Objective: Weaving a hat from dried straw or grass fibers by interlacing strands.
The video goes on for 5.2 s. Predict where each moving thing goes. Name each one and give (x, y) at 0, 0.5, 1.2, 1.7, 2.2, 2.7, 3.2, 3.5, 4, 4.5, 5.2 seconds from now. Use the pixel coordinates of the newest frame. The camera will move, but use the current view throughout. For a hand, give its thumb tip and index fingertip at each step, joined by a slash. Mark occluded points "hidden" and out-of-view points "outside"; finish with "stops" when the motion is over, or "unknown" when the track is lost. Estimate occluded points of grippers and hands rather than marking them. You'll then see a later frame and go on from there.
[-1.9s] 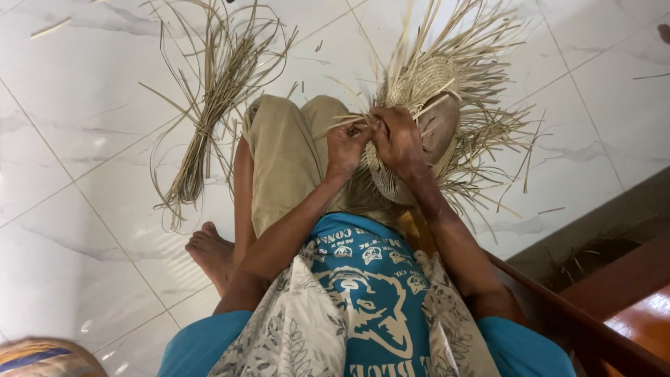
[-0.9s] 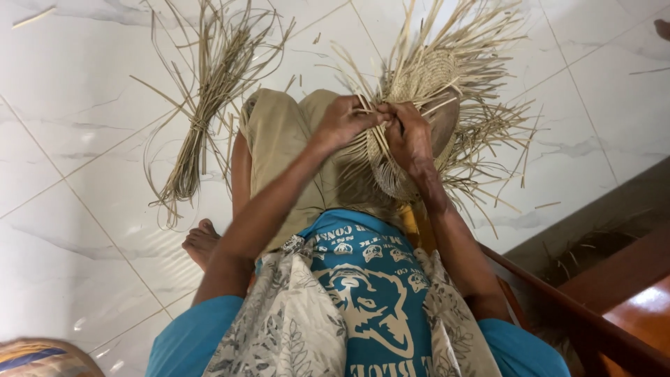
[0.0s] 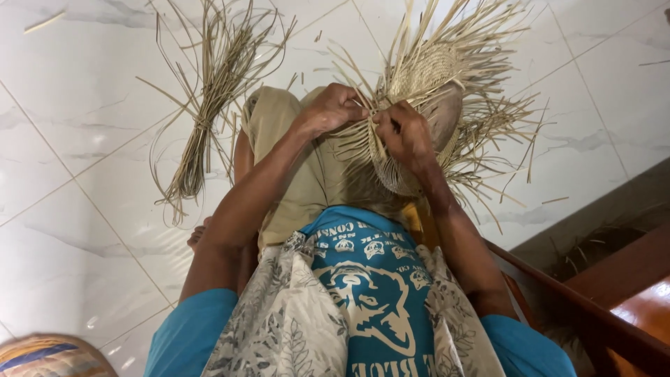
left hand: (367, 113)/(365, 111) (359, 116)/(363, 119) (364, 116)/(368, 115) (360, 114)/(367, 116) (362, 113)/(370, 114) (366, 115)/(374, 113) (371, 111)/(369, 114) (374, 118)/(378, 124) (376, 111)/(374, 115) (380, 110)/(376, 105) (365, 112)/(365, 110)
right hand: (382, 118)/(379, 126) (369, 119)/(379, 128) (378, 109)/(383, 108) (377, 123)/(373, 116) (373, 115)/(377, 112) (370, 101)/(376, 97) (380, 112)/(379, 116) (387, 82)/(386, 85) (384, 113)/(384, 109) (384, 111)/(383, 104) (373, 125)/(378, 121)

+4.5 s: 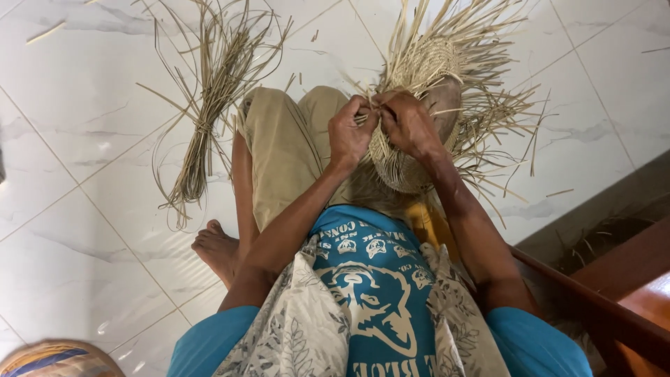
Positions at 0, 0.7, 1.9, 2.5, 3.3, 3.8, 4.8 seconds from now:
left hand: (377, 111)/(372, 106) (363, 113)/(362, 111) (364, 112)/(370, 114) (367, 111)/(372, 110) (372, 107)/(367, 110) stops
right hand: (381, 111)/(380, 105) (372, 125)/(377, 122) (372, 112)/(376, 112) (375, 94)/(374, 94) (370, 87)/(371, 91) (376, 100)/(377, 99) (396, 119)/(390, 124)

